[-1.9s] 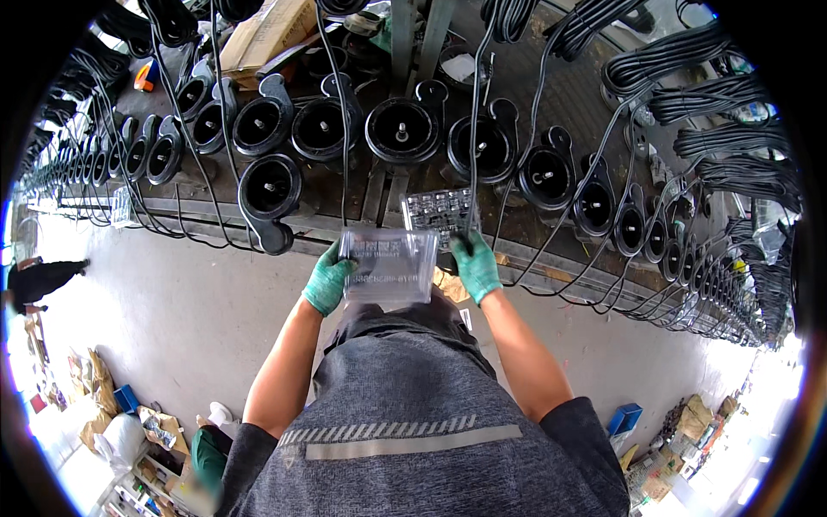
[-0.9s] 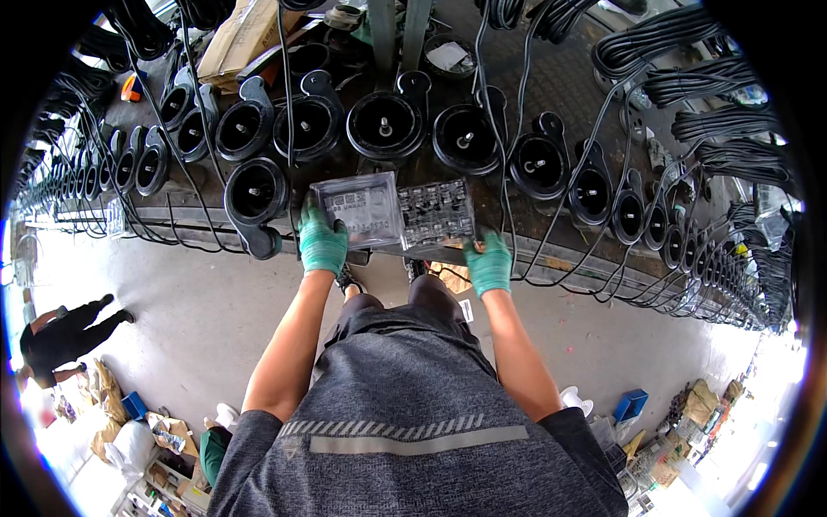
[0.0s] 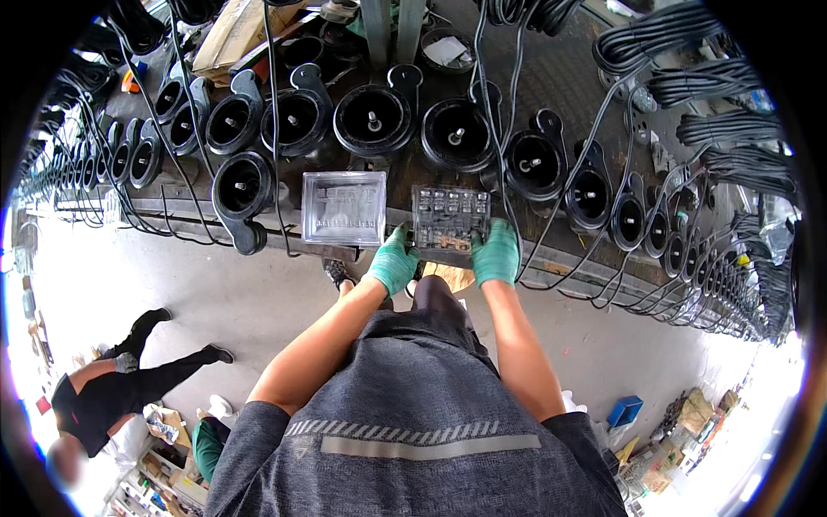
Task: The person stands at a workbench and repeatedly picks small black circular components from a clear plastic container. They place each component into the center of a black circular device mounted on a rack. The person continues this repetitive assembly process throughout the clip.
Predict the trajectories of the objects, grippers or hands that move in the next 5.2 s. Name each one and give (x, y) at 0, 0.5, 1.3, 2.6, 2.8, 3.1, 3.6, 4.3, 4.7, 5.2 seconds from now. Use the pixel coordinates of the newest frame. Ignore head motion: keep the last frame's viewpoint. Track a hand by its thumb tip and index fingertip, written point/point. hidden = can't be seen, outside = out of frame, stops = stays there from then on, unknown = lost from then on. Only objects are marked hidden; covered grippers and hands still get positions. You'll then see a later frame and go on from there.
tray of black ring parts: (450, 221) (454, 221) (456, 223) (459, 220) (463, 215) (474, 218) (470, 215) (476, 220) stops
thin clear plastic tray cover: (450, 220) (455, 216) (457, 217) (461, 212) (459, 208) (473, 214) (513, 252) (557, 308) (550, 301) (550, 286)
left hand: (409, 247)/(406, 226) (426, 239)/(432, 240) (428, 236)/(429, 234) (444, 254)/(464, 230) (448, 260)/(460, 244) (461, 245)/(467, 245) (465, 256)/(481, 232) (466, 248)/(485, 218) (472, 232)/(478, 217) (471, 225)/(480, 208)
right hand: (470, 234)/(484, 227) (429, 257)/(449, 242) (441, 245)/(441, 243) (479, 232)/(479, 230) (461, 235)/(462, 229) (451, 236)/(454, 231) (543, 291)/(546, 296) (571, 342)/(565, 348) (564, 334)/(557, 337) (559, 327)/(555, 321)

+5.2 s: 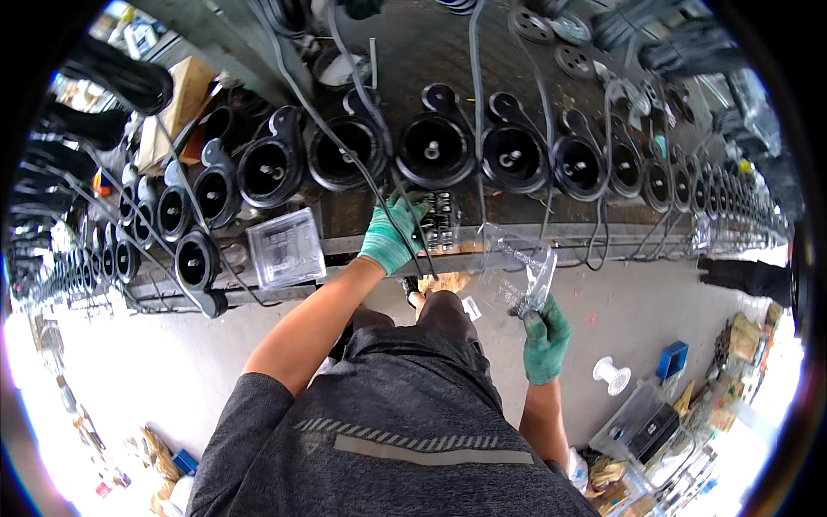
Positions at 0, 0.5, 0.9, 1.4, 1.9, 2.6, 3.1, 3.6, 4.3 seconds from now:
clear plastic container: (286, 249) (286, 249) (299, 249) (301, 258) (303, 254) (295, 251) (298, 250) (313, 256) (319, 253)
thin clear plastic tray cover: (516, 269) (338, 255) (303, 250) (304, 257) (306, 253) (299, 250) (301, 249) (316, 255) hidden
left hand: (421, 228)/(424, 209) (268, 274)/(266, 263) (289, 271)/(264, 252) (296, 275)/(276, 258) (309, 281)/(295, 253) (307, 296)/(297, 277) (305, 284)/(310, 261) (312, 294)/(319, 271) (295, 264)/(270, 249)
right hand: (532, 313)/(527, 306) (375, 268)/(376, 266) (329, 255)/(348, 260) (331, 251)/(347, 237) (325, 252)/(316, 243) (328, 265)/(328, 261) (333, 265)/(327, 260) (354, 270)/(346, 260) (446, 226)/(443, 213)

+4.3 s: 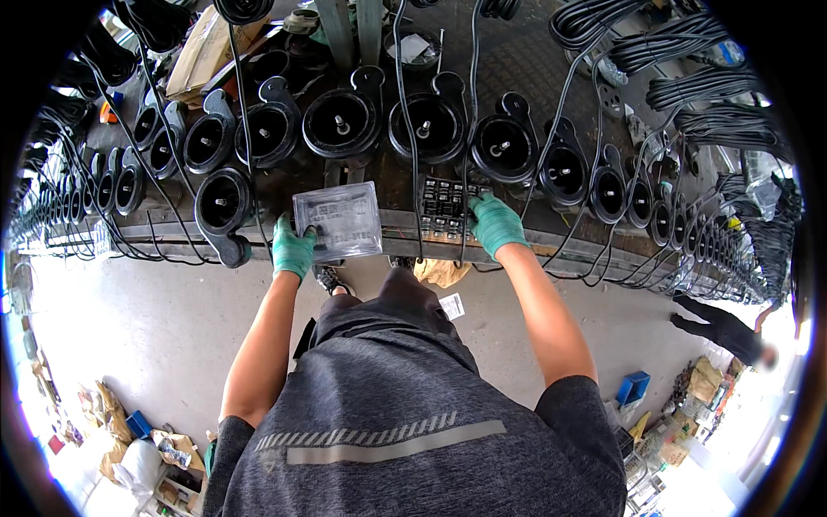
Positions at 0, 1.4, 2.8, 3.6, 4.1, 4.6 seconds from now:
clear plastic container: (339, 222) (363, 230) stops
left hand: (311, 230)/(286, 210) (339, 240)/(331, 220) stops
right hand: (473, 218)/(471, 206) (472, 216)/(465, 200) (475, 210)/(477, 201) (484, 219)/(486, 204) (481, 220)/(481, 201) (394, 257)/(398, 240)

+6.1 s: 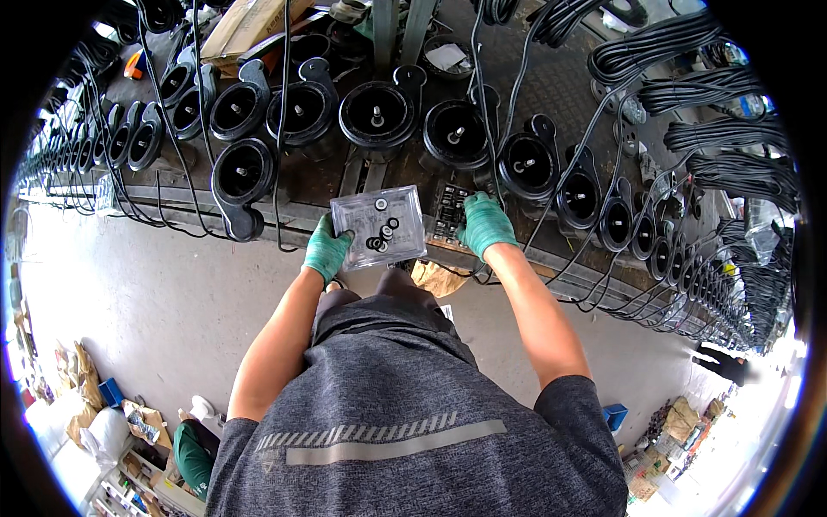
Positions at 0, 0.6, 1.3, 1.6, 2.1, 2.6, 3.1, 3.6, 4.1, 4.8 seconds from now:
clear plastic container: (379, 227) (379, 227) (379, 228) (377, 228) (376, 227) (357, 229) (344, 219) (378, 213) (375, 224) (380, 220)
left hand: (351, 234)/(344, 213) (350, 233)/(344, 214) (350, 233)/(345, 214) (351, 233)/(346, 215) (354, 230)/(352, 207) (335, 243)/(331, 209) (316, 242)/(317, 205) (252, 311)/(243, 280) (284, 422)/(267, 378) (313, 409)/(281, 370)
right hand: (462, 228)/(468, 206) (446, 222)/(449, 206) (450, 224)/(454, 206) (431, 232)/(439, 214) (397, 226)/(398, 214) (381, 229)/(385, 215) (387, 209)/(404, 168) (405, 222)/(401, 210) (403, 229)/(395, 220) (409, 226)/(403, 217)

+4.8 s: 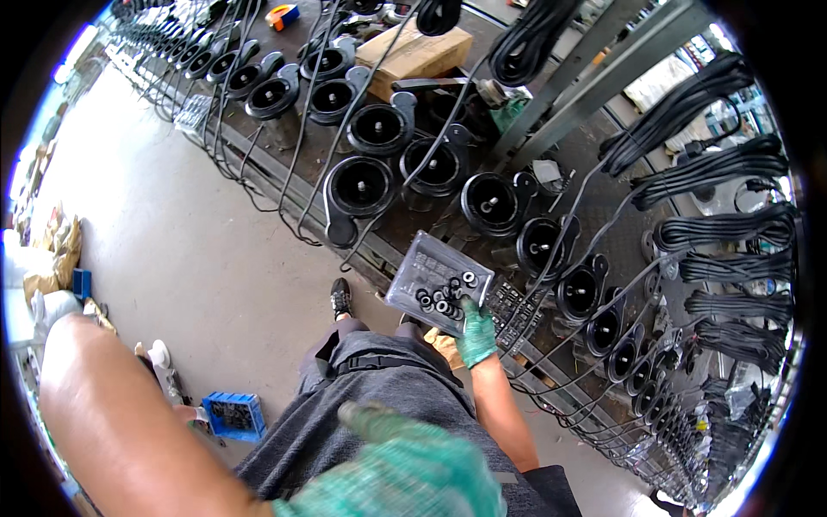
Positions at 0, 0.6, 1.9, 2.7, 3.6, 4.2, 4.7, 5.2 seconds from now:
clear plastic container: (439, 284) (427, 287) (332, 249) (306, 206) (267, 194) (262, 203) (269, 216) (271, 216)
small black and white ring: hidden hidden hidden hidden (355, 144) (364, 192) hidden hidden
small black and white ring: hidden hidden hidden (346, 191) (304, 177) (296, 183) (306, 194) (315, 205)
left hand: (388, 421)/(366, 378) (374, 278)/(394, 260) (295, 246)/(331, 223) (264, 212)/(292, 198) (232, 199)/(264, 182) (226, 211)/(255, 191) (237, 220)/(265, 196) (239, 220)/(268, 197)
right hand: (463, 301)/(458, 291) (459, 297)/(452, 280) (397, 216)/(400, 205) (419, 184)/(414, 165) (346, 162)/(352, 139) (359, 195)/(367, 176) (312, 208)/(308, 184) (318, 214)/(320, 187)

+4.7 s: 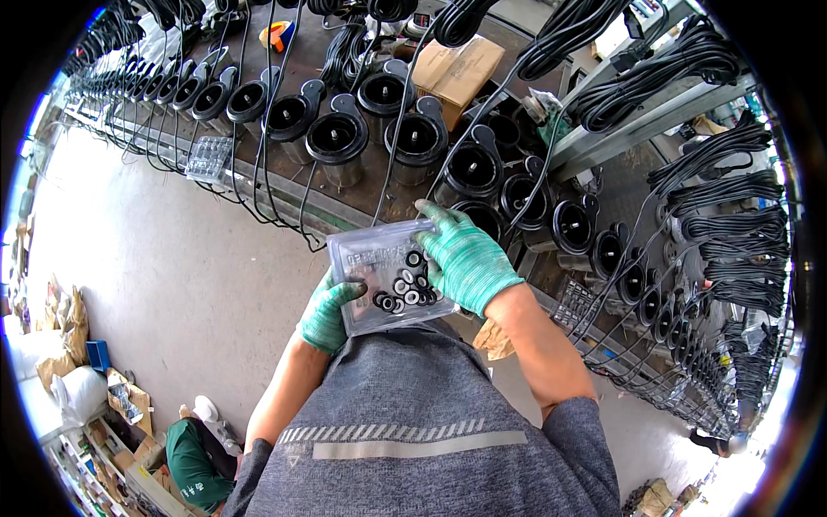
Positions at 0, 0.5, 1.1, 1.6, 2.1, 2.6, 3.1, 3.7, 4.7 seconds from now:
clear plastic container: (392, 277) (395, 276) (395, 273) (396, 270) (377, 265) (350, 259) (320, 250) (299, 203) (280, 186)
small black and white ring: (423, 247) (433, 255) hidden hidden (480, 167) (475, 168) hidden hidden hidden
right hand: (438, 262)/(425, 237) (439, 265)/(433, 236) (440, 245)/(440, 235) (439, 245)/(434, 235) (478, 166)/(481, 164) (472, 166)/(471, 155) (347, 222)/(345, 212) (427, 151)/(422, 142) (367, 93)/(370, 84)

